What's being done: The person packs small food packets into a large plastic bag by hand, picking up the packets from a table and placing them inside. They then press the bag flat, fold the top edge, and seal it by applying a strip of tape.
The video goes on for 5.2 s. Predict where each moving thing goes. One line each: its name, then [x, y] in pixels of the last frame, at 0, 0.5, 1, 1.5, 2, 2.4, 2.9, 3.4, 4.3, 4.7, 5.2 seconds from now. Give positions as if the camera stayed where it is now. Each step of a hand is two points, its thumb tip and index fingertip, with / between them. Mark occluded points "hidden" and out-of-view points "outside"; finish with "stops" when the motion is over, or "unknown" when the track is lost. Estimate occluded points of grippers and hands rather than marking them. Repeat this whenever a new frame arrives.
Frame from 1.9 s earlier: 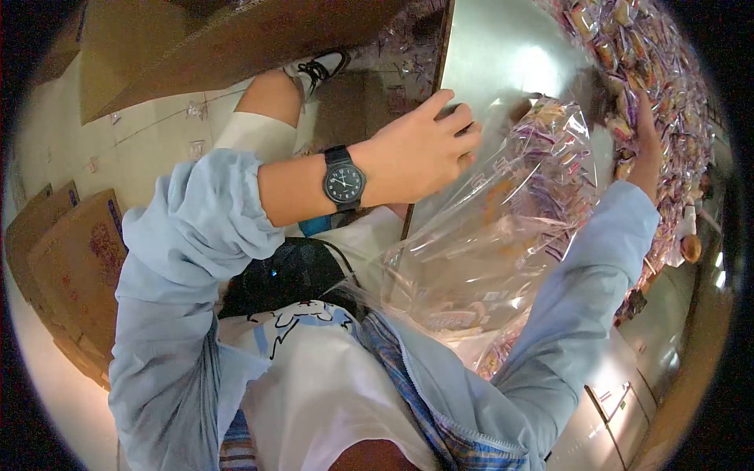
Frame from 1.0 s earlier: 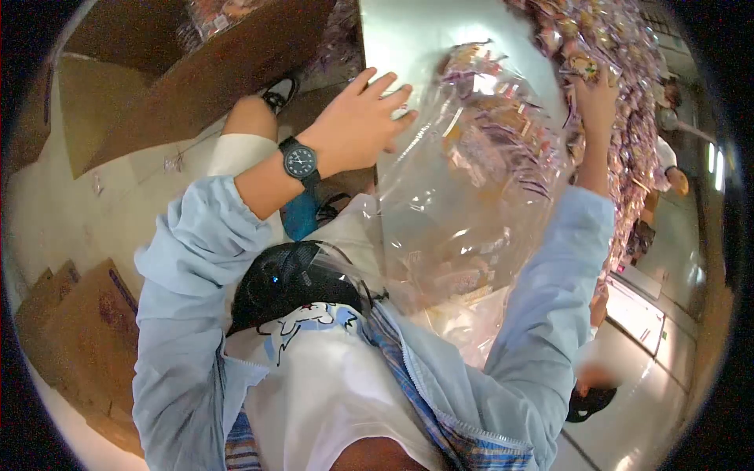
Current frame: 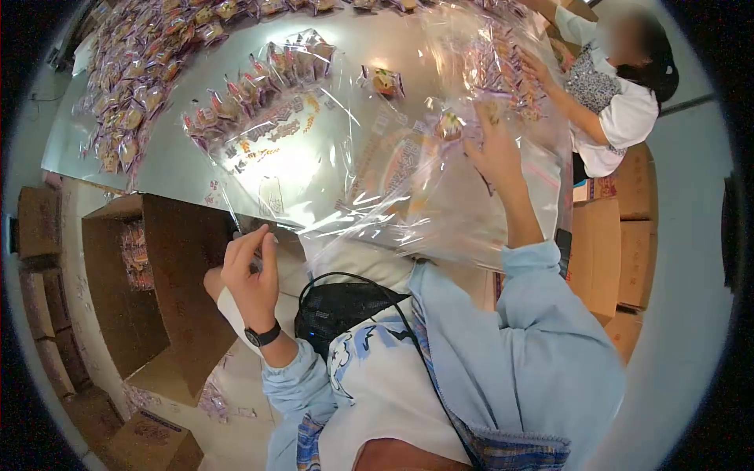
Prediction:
large clear printed plastic bag: [289, 147] [290, 132] [299, 144] [310, 120] [291, 105] [276, 104] [270, 121] [277, 133] [273, 139] [258, 141] [251, 131]
purple-edged pastry packet: [383, 81] [381, 71] [441, 104] [456, 108] [328, 188] [240, 141] [217, 158] [210, 165] stops
purple-edged pastry packet: [449, 125] [414, 134] [414, 134] [414, 134] [414, 134] [414, 134] [414, 134] [414, 134] [327, 218] [247, 163] [238, 154]
left hand: [269, 239]/[264, 228] [267, 242]/[259, 231] [301, 224]/[296, 194] [255, 164]/[250, 156] [243, 149]/[239, 138] [256, 178]/[252, 162] [257, 196]/[253, 172] [252, 210]/[250, 195] [238, 194]/[229, 181] [239, 208]/[232, 194] [239, 211]/[235, 200]
right hand: [467, 142]/[479, 104] [382, 93]/[380, 66] [444, 128]/[443, 97] [452, 126]/[458, 98] [319, 203]/[325, 177] [234, 165]/[241, 136] [223, 177]/[220, 144] [354, 208]/[340, 188] [323, 233]/[319, 203] [238, 183]/[245, 158] [243, 171]/[242, 138]

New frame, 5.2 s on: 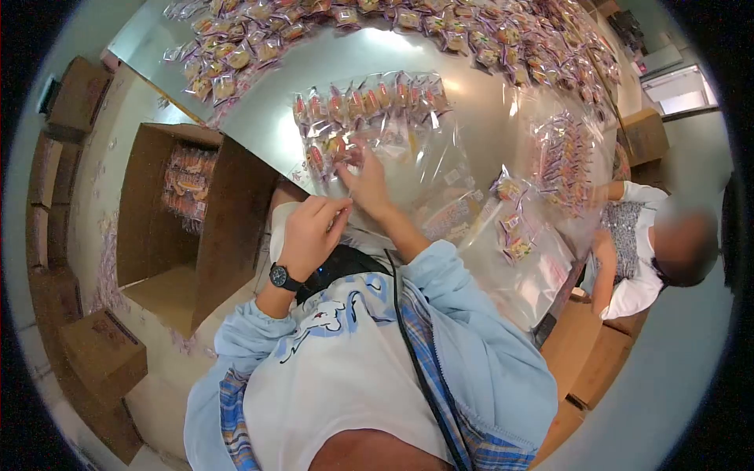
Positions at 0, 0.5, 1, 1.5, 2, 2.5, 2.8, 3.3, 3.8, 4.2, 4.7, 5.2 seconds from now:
large clear printed plastic bag: [379, 153] [381, 156] [384, 156] [388, 163] [392, 161] [397, 166] [396, 164] [388, 161] [378, 162] stops
purple-edged pastry packet: [509, 224] [509, 224] [509, 224] [509, 224] [506, 213] [546, 247] [517, 259] [471, 214] [363, 218] [346, 216] [357, 214] [354, 207]
purple-edged pastry packet: [518, 247] [518, 247] [518, 247] [518, 247] [518, 247] [518, 247] [513, 265] [477, 232] [390, 230] [415, 208] [392, 227] [440, 220]
left hand: [346, 213]/[347, 204] [344, 216]/[347, 207] [350, 223]/[354, 213] [352, 218]/[352, 210] [346, 220]/[348, 210] [346, 220]/[349, 210] [349, 218]/[353, 209] [345, 212]/[346, 201] [358, 231]/[350, 204] [329, 207]/[329, 195] [353, 227]/[339, 193] [350, 228]/[339, 198]
right hand: [341, 168]/[351, 139] [322, 177]/[331, 142] [333, 192]/[343, 145] [444, 244]/[437, 219] [489, 218]/[522, 210] [540, 242]/[564, 243] [511, 261]/[540, 251] [491, 245]/[474, 205] [368, 259]/[392, 197] [431, 214]/[401, 189] [387, 256]/[394, 207] [436, 238]/[438, 196]

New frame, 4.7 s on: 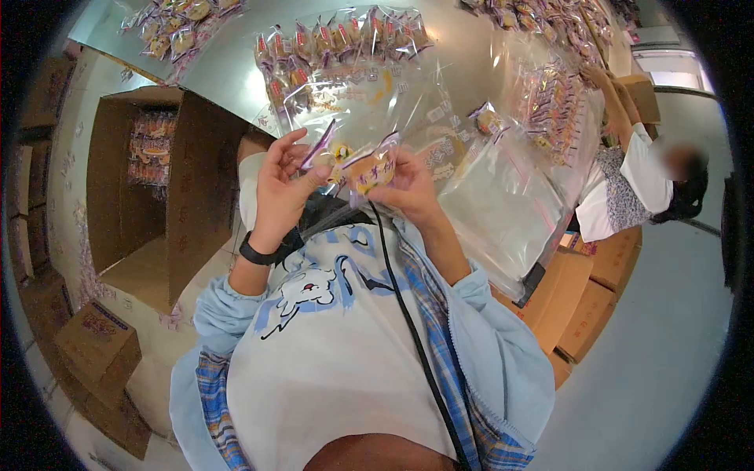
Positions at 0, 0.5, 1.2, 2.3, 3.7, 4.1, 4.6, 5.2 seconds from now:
purple-edged pastry packet: [330, 155] [326, 147] [328, 125] [337, 171] [361, 140] [326, 81] [317, 91] [313, 87]
purple-edged pastry packet: [370, 168] [427, 159] [405, 130] [391, 175] [377, 141] [344, 79] [337, 89] [338, 88]
left hand: [325, 168]/[307, 132] [321, 170]/[307, 137] [337, 151]/[333, 112] [333, 187]/[323, 130] [299, 129]/[295, 122] [294, 140]/[290, 132] [290, 153]/[287, 145] [290, 161]/[290, 151]
right hand: [366, 200]/[371, 145] [422, 178]/[422, 131] [407, 129]/[411, 118] [395, 172]/[388, 143] [347, 156]/[366, 122] [314, 83]/[348, 54] [309, 116]/[348, 74] [315, 114]/[343, 75]

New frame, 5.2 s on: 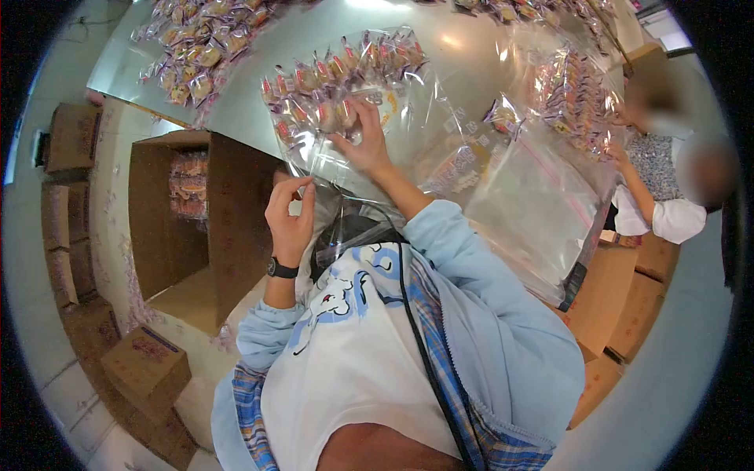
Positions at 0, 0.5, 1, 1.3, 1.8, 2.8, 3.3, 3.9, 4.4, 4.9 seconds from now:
large clear printed plastic bag: [359, 120] [372, 122] [373, 120] [363, 117] [362, 114] [359, 117] [358, 136] stops
purple-edged pastry packet: [503, 115] [503, 115] [495, 98] [498, 111] [400, 158] [368, 108] stops
left hand: [309, 188]/[308, 179] [321, 192]/[316, 180] [324, 185]/[325, 171] [342, 171]/[345, 162] [337, 156]/[337, 147] [339, 196]/[327, 180] [289, 221]/[266, 214] [279, 219]/[241, 215] [270, 214]/[241, 216] [270, 209]/[243, 210]
right hand: [330, 140]/[349, 100] [352, 144]/[371, 100] [505, 83]/[517, 53] [489, 111]/[501, 91] [388, 164]/[397, 135] [382, 153]/[380, 122] [467, 59]/[470, 35] outside [250, 4]/outside outside

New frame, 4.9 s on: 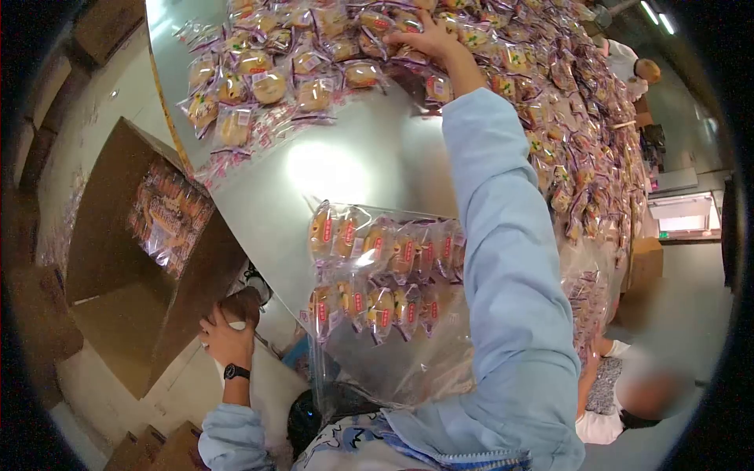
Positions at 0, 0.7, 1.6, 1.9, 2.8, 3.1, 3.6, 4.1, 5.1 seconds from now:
large clear printed plastic bag: [383, 312] [383, 312] [383, 312] [363, 309] [364, 280] stops
purple-edged pastry packet: [409, 49] [424, 107] [521, 220] [580, 316] [530, 372] [535, 376] [472, 433] [450, 399] [395, 414]
purple-edged pastry packet: hidden hidden hidden [550, 347] [550, 347] [508, 387] [498, 408] [513, 351] [549, 343]
purple-edged pastry packet: hidden hidden hidden hidden hidden hidden [515, 395] [518, 331] [505, 336]
left hand: [246, 322]/[214, 304] [251, 323]/[223, 308] [244, 340]/[215, 327] [253, 365]/[239, 350] [286, 404]/[272, 385] [269, 418]/[267, 413] outside/[407, 470] [448, 425]/[459, 417] [390, 424]/[392, 396]
right hand: [392, 43]/[420, 9] [420, 125]/[429, 90] [510, 232]/[527, 201] [558, 318]/[572, 303] [511, 378]/[540, 367] [513, 385]/[532, 368] [506, 417]/[507, 404] [502, 363]/[521, 354] [540, 347]/[546, 345]

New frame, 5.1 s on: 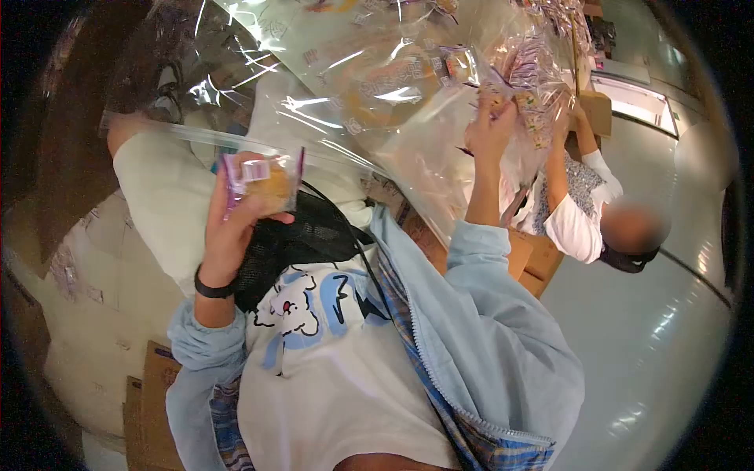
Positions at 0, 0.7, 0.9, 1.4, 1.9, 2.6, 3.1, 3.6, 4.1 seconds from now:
purple-edged pastry packet: [262, 180] [272, 178] [239, 219] [205, 239] [234, 214] [184, 224] [173, 202] [188, 182] [194, 178]
purple-edged pastry packet: [495, 100] [326, 182] [284, 245] [253, 239] [284, 222] [295, 194] [211, 224] [221, 192] [225, 195]
purple-edged pastry packet: [509, 92] [378, 120] [342, 181] [319, 223] [354, 199] [362, 206] [285, 227] [286, 223] [269, 212]
left hand: [254, 196]/[254, 153] [297, 219]/[293, 143] [298, 268]/[269, 177] [258, 264]/[202, 180] [258, 245]/[241, 191] [228, 223]/[149, 185] [244, 267]/[180, 185] [236, 228]/[185, 167] [227, 221]/[184, 160]
right hand: [483, 95]/[492, 101] [375, 141]/[359, 127] [305, 197]/[316, 162] [269, 273]/[286, 190] [302, 227]/[318, 161] [292, 224]/[345, 159] [234, 262]/[290, 176] [256, 271]/[242, 152] [259, 242]/[250, 131]

